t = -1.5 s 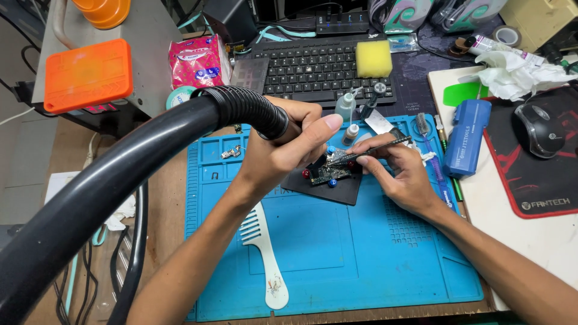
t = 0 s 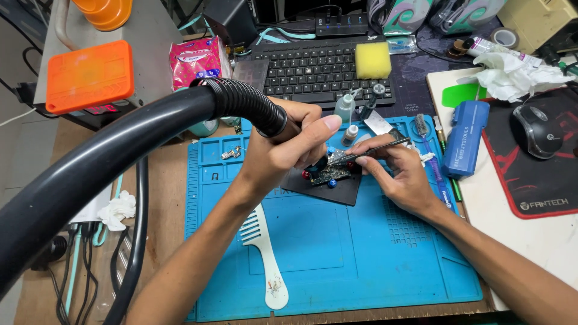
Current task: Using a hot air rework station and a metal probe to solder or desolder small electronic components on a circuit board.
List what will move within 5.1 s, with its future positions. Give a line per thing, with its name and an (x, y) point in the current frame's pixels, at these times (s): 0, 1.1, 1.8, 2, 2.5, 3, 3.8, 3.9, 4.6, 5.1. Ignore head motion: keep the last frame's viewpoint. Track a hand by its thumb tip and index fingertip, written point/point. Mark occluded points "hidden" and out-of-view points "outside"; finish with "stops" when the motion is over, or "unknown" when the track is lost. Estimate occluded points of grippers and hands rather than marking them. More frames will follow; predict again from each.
black hot air gun with hose: (288, 135) (115, 113) (117, 117) (116, 119) outside outside outside outside outside (205, 116)
thin dark metal probe: (368, 151) (272, 158) (261, 156) (262, 156) (233, 141) (158, 137) (156, 134) (156, 134) (226, 135) (394, 109)
left hand: (340, 120)/(304, 158) (150, 111)/(126, 128) (145, 123)/(125, 128) (147, 128)/(122, 129) outside outside outside outside outside (203, 86)/(230, 109)
right hand: (360, 157)/(354, 152) (262, 166)/(261, 161) (252, 165)/(249, 159) (254, 167)/(251, 158) (228, 144)/(225, 148) (168, 145)/(127, 127) (168, 141)/(124, 129) (170, 141)/(124, 129) (208, 124)/(213, 149) (380, 111)/(373, 109)

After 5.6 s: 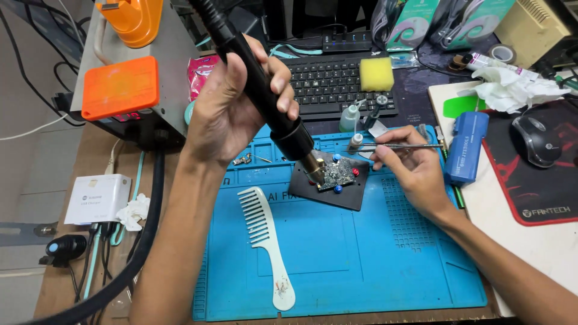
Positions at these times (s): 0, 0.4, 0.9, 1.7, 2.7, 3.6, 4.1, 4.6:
black hot air gun with hose: (268, 102) (274, 89) (310, 128) (319, 127) (321, 133) stops
thin dark metal probe: (396, 146) (392, 144) (394, 150) (382, 156) stops
left hand: (237, 58)/(264, 63) (234, 55)/(271, 46) (351, 98)/(327, 137) (364, 112)/(333, 143) (368, 123)/(332, 150) stops
right hand: (380, 150)/(379, 142) (375, 151)/(373, 138) (377, 153)/(372, 144) (370, 163)/(368, 155) (374, 162)/(373, 152) stops

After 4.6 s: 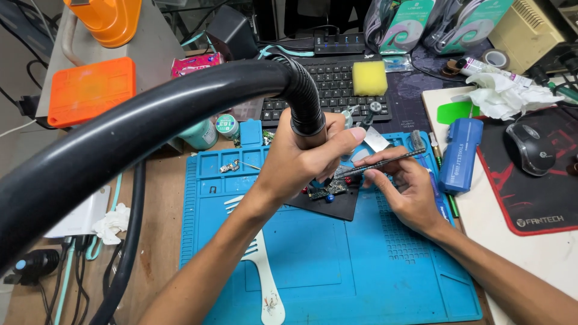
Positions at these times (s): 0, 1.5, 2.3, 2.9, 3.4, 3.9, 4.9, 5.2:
black hot air gun with hose: (312, 146) (318, 153) (316, 163) (308, 164) (307, 154) (323, 156) (315, 155) (313, 152)
left hand: (361, 137)/(325, 164) (370, 141)/(334, 171) (359, 136)/(329, 175) (349, 140)/(325, 181) (349, 129)/(324, 171) (369, 136)/(335, 171) (359, 134)/(328, 172) (362, 137)/(331, 177)

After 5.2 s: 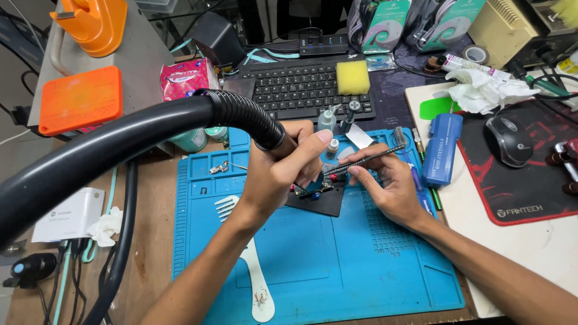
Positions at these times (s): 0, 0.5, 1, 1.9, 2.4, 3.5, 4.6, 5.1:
black hot air gun with hose: (286, 151) (291, 156) (292, 156) (293, 158) (293, 158) (290, 157) (292, 157) (294, 161)

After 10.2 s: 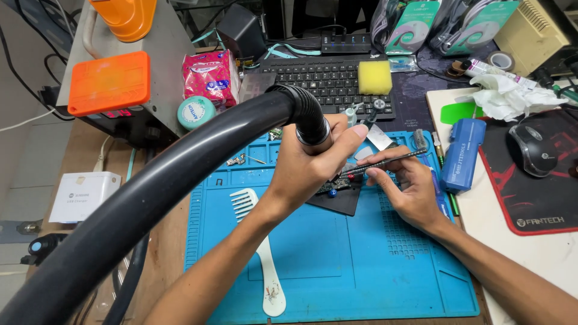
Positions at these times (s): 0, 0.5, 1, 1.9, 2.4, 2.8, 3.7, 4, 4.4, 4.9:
black hot air gun with hose: (317, 150) (322, 151) (334, 154) (314, 142) (303, 132) stops
thin dark metal probe: (381, 162) (382, 163) (383, 162) (382, 162) (382, 162) (381, 163) (370, 170) stops
left hand: (365, 130)/(331, 163) (366, 135)/(331, 163) (364, 135)/(335, 163) (361, 127)/(323, 157) (345, 114)/(319, 151) (348, 119)/(321, 153) stops
right hand: (371, 169)/(370, 161) (371, 169)/(370, 161) (373, 170)/(371, 160) (371, 168)/(370, 160) (372, 169)/(371, 162) (371, 170)/(370, 161) (360, 176)/(357, 168) stops

